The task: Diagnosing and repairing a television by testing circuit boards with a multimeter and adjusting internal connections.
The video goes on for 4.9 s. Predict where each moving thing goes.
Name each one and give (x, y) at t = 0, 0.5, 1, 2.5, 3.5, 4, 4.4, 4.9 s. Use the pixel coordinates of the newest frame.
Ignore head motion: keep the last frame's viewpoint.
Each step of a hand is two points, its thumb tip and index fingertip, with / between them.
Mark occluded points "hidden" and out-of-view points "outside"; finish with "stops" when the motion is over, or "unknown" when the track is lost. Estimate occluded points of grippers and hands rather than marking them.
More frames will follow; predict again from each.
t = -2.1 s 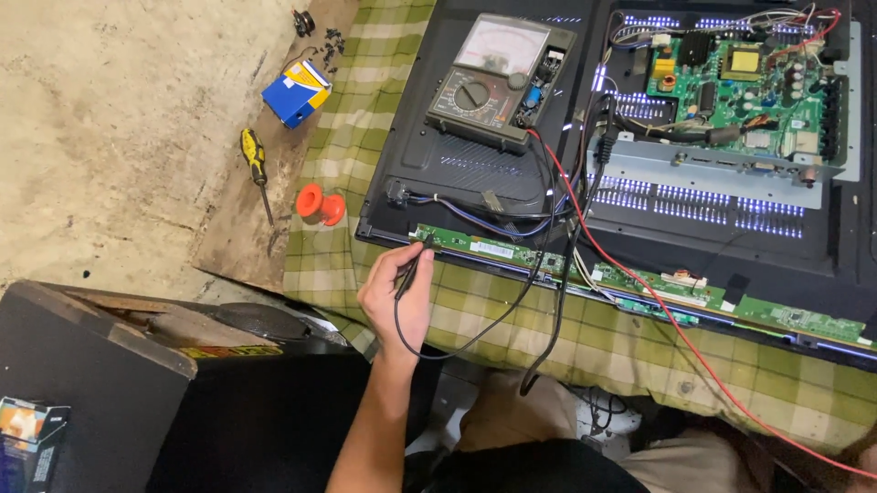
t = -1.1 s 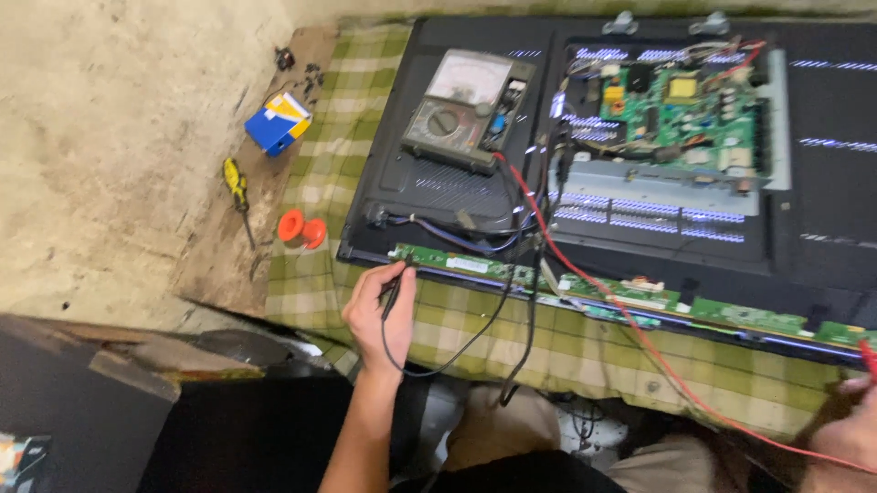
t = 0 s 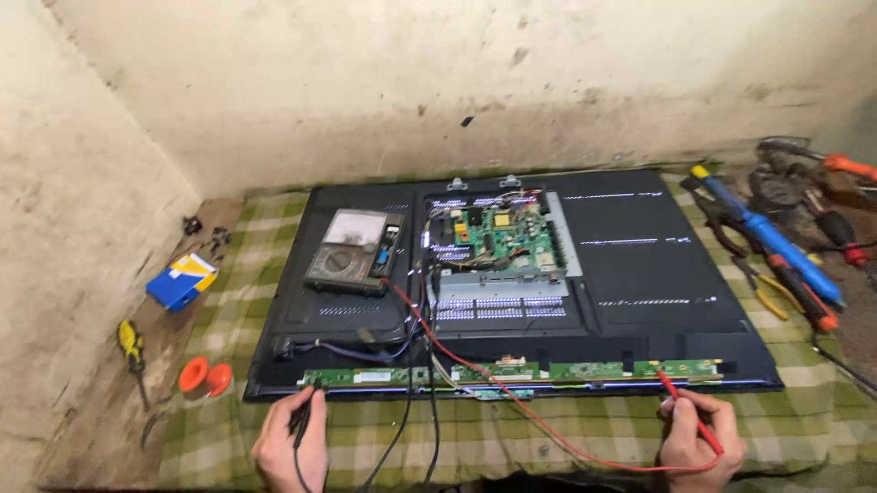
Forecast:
black multimeter probe: (303, 419) (306, 416) (388, 421) (681, 402) (680, 400) (677, 396) (679, 399) (671, 406)
red multimeter probe: (688, 409) (687, 409) (554, 389) (271, 392) (276, 409) stops
left hand: (319, 399)/(310, 394) (320, 400)/(309, 395) (412, 403)/(409, 390) (286, 383)/(286, 371) (293, 404)/(289, 390) (293, 405)/(293, 391) stops
right hand: (688, 403)/(685, 400) (687, 402)/(685, 399) (536, 392)/(532, 357) (668, 383)/(676, 374) (675, 390)/(675, 381) (673, 386)/(673, 376) (674, 388)/(675, 379) (658, 388)/(663, 382)

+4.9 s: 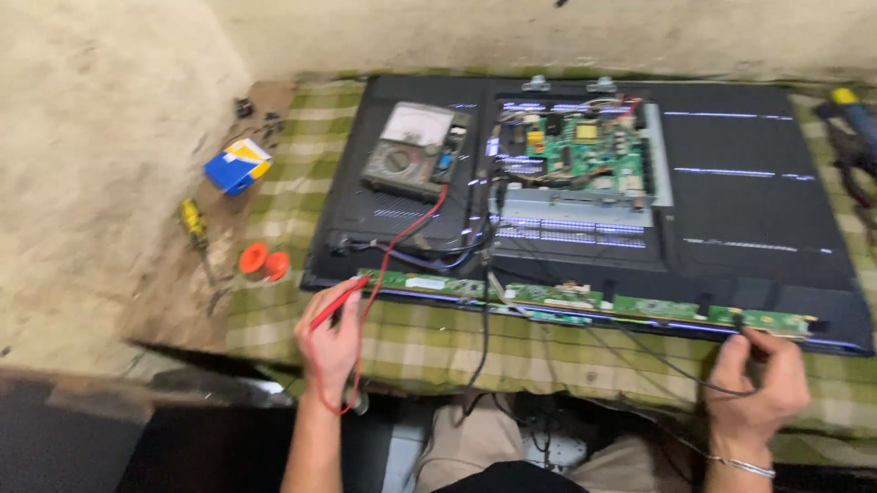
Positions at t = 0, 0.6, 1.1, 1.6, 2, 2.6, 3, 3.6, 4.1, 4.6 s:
black multimeter probe: (752, 359) (762, 183) (552, 262) (439, 249) (326, 236) (84, 208) (194, 176) (620, 264) hidden hidden
red multimeter probe: (338, 303) (349, 306) (529, 301) (506, 309) (555, 350) (752, 253) outside (580, 368) (541, 292) (566, 290)
left hand: (355, 299)/(356, 283) (367, 296)/(361, 280) (558, 310)/(567, 295) (543, 314)/(549, 297) (509, 334)/(504, 284) (148, 258)/(127, 264) (194, 272)/(185, 191) (604, 349)/(623, 331) (593, 287)/(612, 274) (605, 286)/(639, 298)
right hand: (742, 339)/(750, 334) (727, 183)/(729, 172) (577, 263)/(544, 257) (549, 326)/(525, 305) (579, 365)/(569, 348) outside outside (593, 373)/(597, 344) (590, 290)/(587, 274) (612, 280)/(582, 247)

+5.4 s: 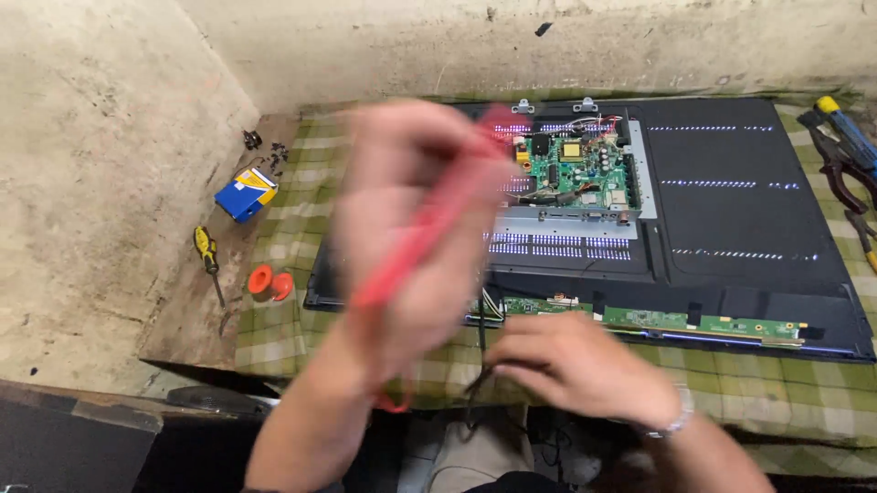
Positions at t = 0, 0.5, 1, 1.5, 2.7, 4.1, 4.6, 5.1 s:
black multimeter probe: hidden (572, 263) (533, 265) (538, 263) hidden (336, 364) (501, 191) (502, 205)
red multimeter probe: (432, 219) (567, 264) (541, 287) (595, 256) (644, 331) (783, 144) (731, 144) (685, 134)
left hand: (506, 172)/(481, 139) (571, 278)/(583, 246) (524, 308)/(528, 222) (557, 444)/(557, 438) (438, 309)/(447, 319) (404, 358)/(389, 350) (515, 193)/(516, 183) (514, 199)/(515, 193)
right hand: (507, 371)/(498, 367) (526, 290)/(588, 247) (524, 272)/(545, 239) (571, 243)/(581, 222) (621, 347)/(631, 383) (808, 115)/(786, 135) (716, 147)/(728, 132) (680, 141)/(680, 127)

